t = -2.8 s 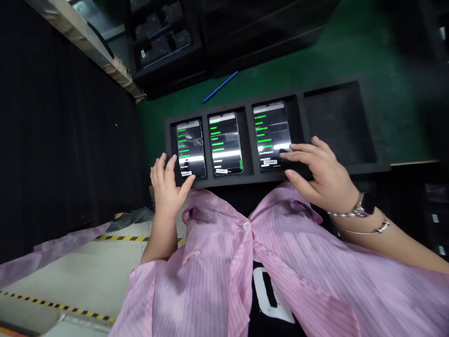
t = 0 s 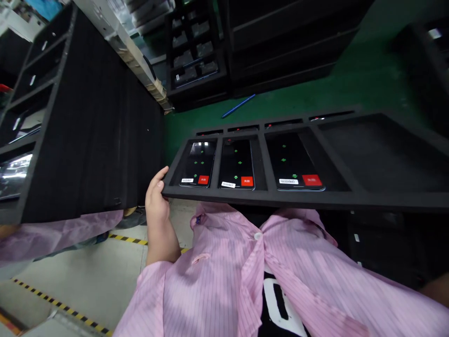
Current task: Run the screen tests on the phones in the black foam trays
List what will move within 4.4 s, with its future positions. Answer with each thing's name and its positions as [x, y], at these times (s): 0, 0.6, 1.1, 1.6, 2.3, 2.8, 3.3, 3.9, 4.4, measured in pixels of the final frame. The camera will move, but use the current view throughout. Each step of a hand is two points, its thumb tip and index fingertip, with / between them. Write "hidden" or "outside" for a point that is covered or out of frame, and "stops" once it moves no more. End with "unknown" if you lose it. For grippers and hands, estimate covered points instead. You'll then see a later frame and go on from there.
black foam tray with three phones: [281, 164] [383, 122] outside outside hidden hidden hidden hidden hidden
left hand: [161, 180]/[166, 168] [245, 107]/[235, 41] [295, 150]/[292, 101] [217, 144]/[207, 126] [215, 157]/[212, 141] [260, 157]/[256, 136] [254, 157]/[258, 139] [240, 179]/[236, 162] [237, 190]/[232, 175]

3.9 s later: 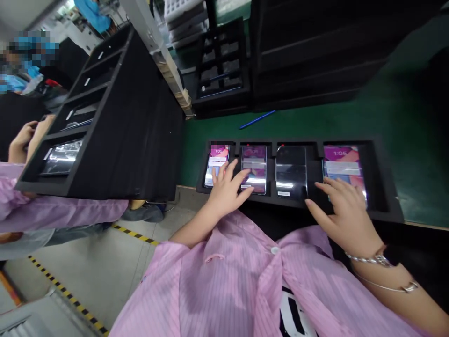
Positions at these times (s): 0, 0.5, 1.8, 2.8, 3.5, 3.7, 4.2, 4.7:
left hand: [252, 188]/[249, 171] [247, 198]/[244, 183] [254, 181]/[245, 159] [224, 173]/[212, 158] [263, 189]/[257, 173] [264, 189]/[257, 174] [262, 188]/[257, 174] [248, 185]/[244, 168]
right hand: [306, 200]/[310, 185] [298, 196]/[302, 186] [277, 189]/[285, 169] [335, 189]/[367, 166] [298, 193]/[305, 178] [297, 193]/[306, 177] [296, 194]/[309, 172] [295, 195]/[306, 175]

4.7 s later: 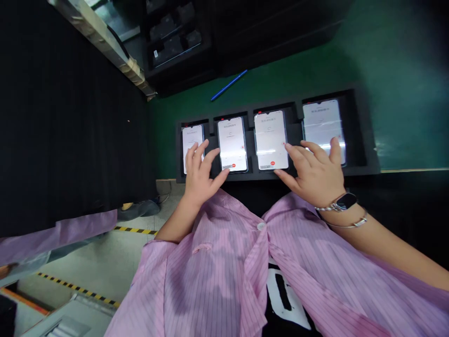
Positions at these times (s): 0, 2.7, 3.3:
blue pen: [229, 85] [299, 208] [394, 152]
left hand: [226, 169]/[219, 151] [266, 213]/[253, 197] [192, 157]/[185, 158]

